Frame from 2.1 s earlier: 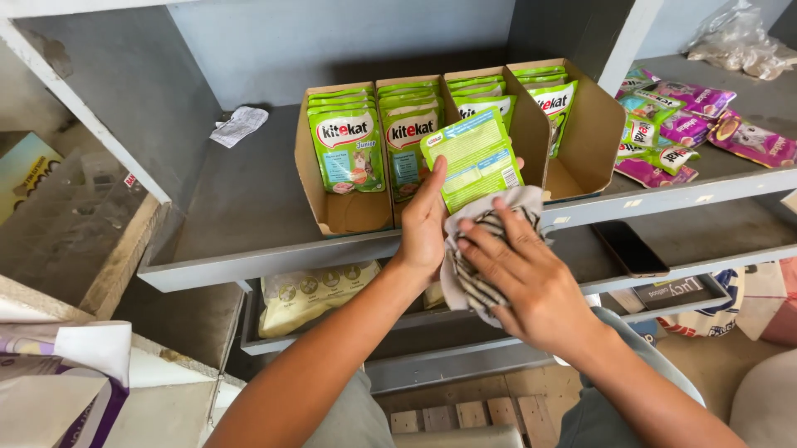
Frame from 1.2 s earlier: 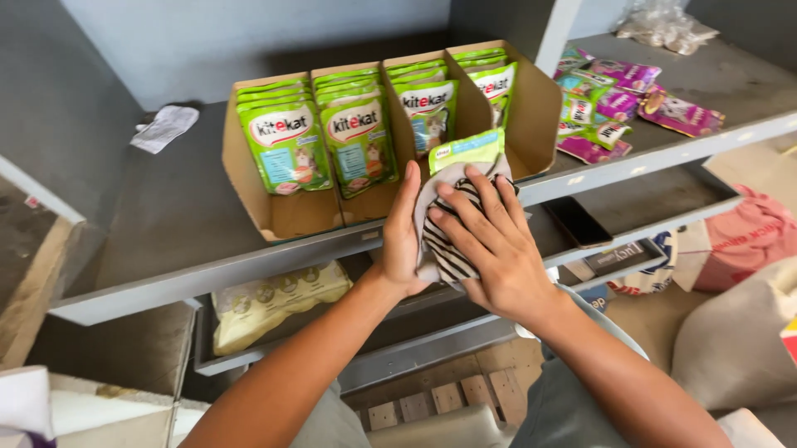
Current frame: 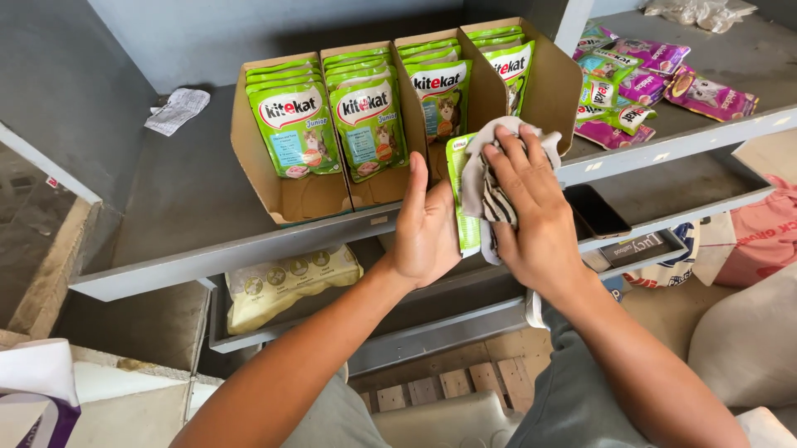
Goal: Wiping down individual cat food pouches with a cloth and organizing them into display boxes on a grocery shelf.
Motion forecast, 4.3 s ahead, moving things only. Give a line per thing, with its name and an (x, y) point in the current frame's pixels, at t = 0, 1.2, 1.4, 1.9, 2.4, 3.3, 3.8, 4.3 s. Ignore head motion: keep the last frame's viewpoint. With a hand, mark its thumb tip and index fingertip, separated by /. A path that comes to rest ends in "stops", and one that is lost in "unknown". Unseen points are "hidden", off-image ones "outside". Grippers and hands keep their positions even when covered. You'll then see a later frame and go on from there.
striped grey cloth: (501, 184) (459, 231) (477, 207) (491, 202) (487, 248) (535, 246) (534, 237) (528, 228)
green Kitekat pouch: (471, 193) (451, 153) (438, 148) (455, 166) (472, 176) (487, 76) (461, 86) (449, 112)
left hand: (411, 159)/(499, 154) (379, 145)/(457, 130) (372, 141)/(452, 123) (398, 153)/(474, 130) (441, 180)/(444, 110) (462, 68)/(444, 40) (434, 63)/(436, 41) (432, 90)/(428, 74)
right hand: (493, 226)/(481, 159) (466, 255)/(438, 203) (475, 246)/(449, 192) (495, 223)/(475, 159) (473, 234)/(488, 175) (520, 222)/(523, 197) (522, 218)/(528, 173) (509, 219)/(531, 167)

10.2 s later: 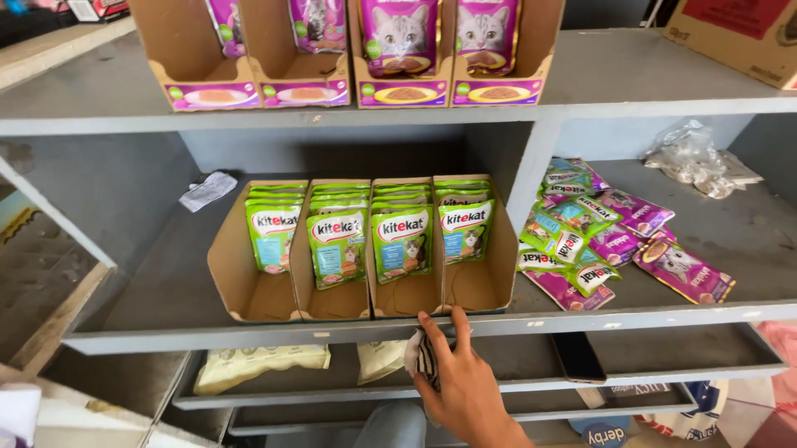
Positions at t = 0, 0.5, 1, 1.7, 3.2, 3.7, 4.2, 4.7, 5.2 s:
striped grey cloth: (423, 357) (435, 361) outside outside hidden hidden hidden outside outside
green Kitekat Junior pouch: (553, 236) (553, 236) (553, 236) (553, 236) (553, 236) (553, 236) (553, 236) (553, 236) (601, 289)
right hand: (418, 375)/(422, 310) (429, 385)/(433, 325) outside outside unknown

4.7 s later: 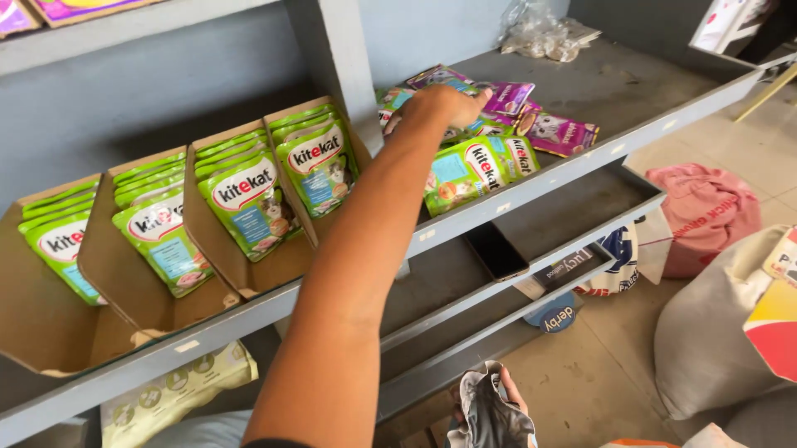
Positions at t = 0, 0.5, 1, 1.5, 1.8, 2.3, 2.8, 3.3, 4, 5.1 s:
striped grey cloth: (488, 408) (480, 408) (484, 426) (431, 375) (248, 353) (121, 327) (159, 319) (161, 289) (166, 290) (161, 327)
green Kitekat Junior pouch: (464, 173) (465, 176) (291, 282) (232, 298) (206, 291) (203, 266) (200, 238) (213, 311) (194, 296) (201, 251)
left hand: (489, 97)/(444, 95) (463, 168)/(463, 144) (229, 254)/(255, 234) (152, 325)/(193, 287) (116, 326)/(162, 283) (39, 331)/(142, 276) (72, 301)/(170, 264) (88, 299)/(180, 249) (64, 303)/(169, 248) (78, 298)/(185, 253)
right hand: (505, 370)/(465, 377) (474, 389)/(470, 368) (525, 382)/(485, 384) (461, 334)/(422, 319) (252, 357)/(233, 297) (133, 393)/(86, 306) (179, 375)/(110, 321) (187, 336)/(130, 282) (190, 337)/(134, 284) (187, 363)/(122, 318)

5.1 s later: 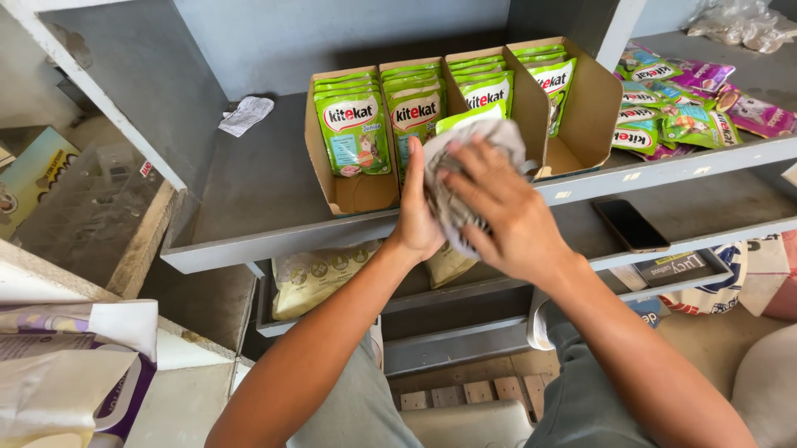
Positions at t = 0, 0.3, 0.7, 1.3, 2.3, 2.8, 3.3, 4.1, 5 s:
striped grey cloth: (471, 180) (484, 163) (471, 176) (467, 189) (479, 194) (468, 200) (465, 211) (465, 201) (461, 196)
green Kitekat Junior pouch: (471, 137) (457, 163) (465, 138) (450, 137) (454, 139) (439, 132) (424, 124) (413, 129) (462, 136)
left hand: (407, 144)/(477, 131) (412, 144)/(475, 132) (416, 144)/(479, 130) (411, 142)/(463, 131) (420, 144)/(475, 134) (409, 137)/(462, 126) (378, 125)/(448, 107) (365, 125)/(433, 98) (398, 136)/(472, 128)
right hand: (470, 217)/(453, 164) (475, 206)/(468, 150) (468, 219)/(446, 164) (468, 230)/(449, 175) (487, 236)/(469, 182) (483, 235)/(457, 193) (484, 245)/(449, 196) (489, 231)/(462, 191) (474, 235)/(448, 183)

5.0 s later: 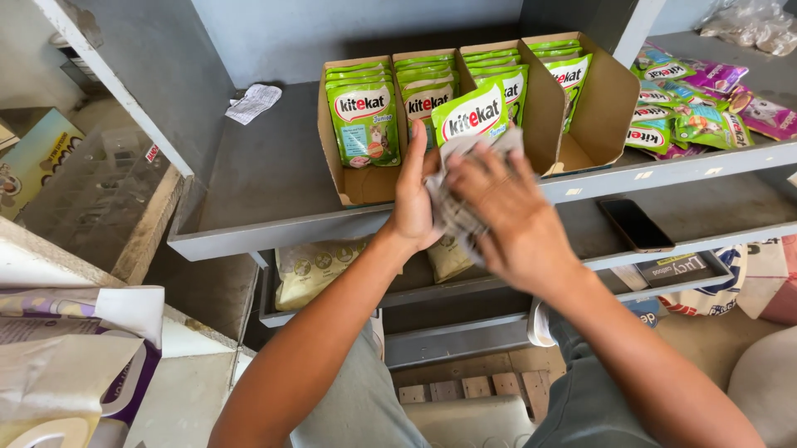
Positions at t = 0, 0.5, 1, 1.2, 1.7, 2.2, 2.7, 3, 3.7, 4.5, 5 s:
striped grey cloth: (471, 189) (492, 169) (466, 205) (476, 191) (465, 208) (467, 191) (510, 160) (510, 158) (502, 164) (513, 185) (579, 156)
green Kitekat Junior pouch: (474, 129) (464, 140) (455, 121) (442, 119) (430, 124) (472, 133) (477, 169) (479, 175) (473, 185) (493, 156) (483, 162)
left hand: (410, 127)/(485, 122) (405, 127)/(478, 120) (419, 120)/(472, 109) (417, 119)/(468, 106) (392, 113)/(453, 95) (414, 130)/(478, 124) (421, 138)/(498, 127) (424, 137)/(502, 132) (426, 141)/(502, 136) (443, 143)/(493, 105) (467, 148)/(495, 138)
right hand: (482, 230)/(459, 175) (494, 211)/(476, 156) (489, 239)/(458, 191) (492, 232)/(469, 180) (486, 236)/(460, 193) (477, 242)/(451, 185) (506, 204)/(496, 143) (508, 202)/(501, 141) (502, 208)/(493, 147) (486, 196)/(516, 141) (578, 155)/(600, 129)

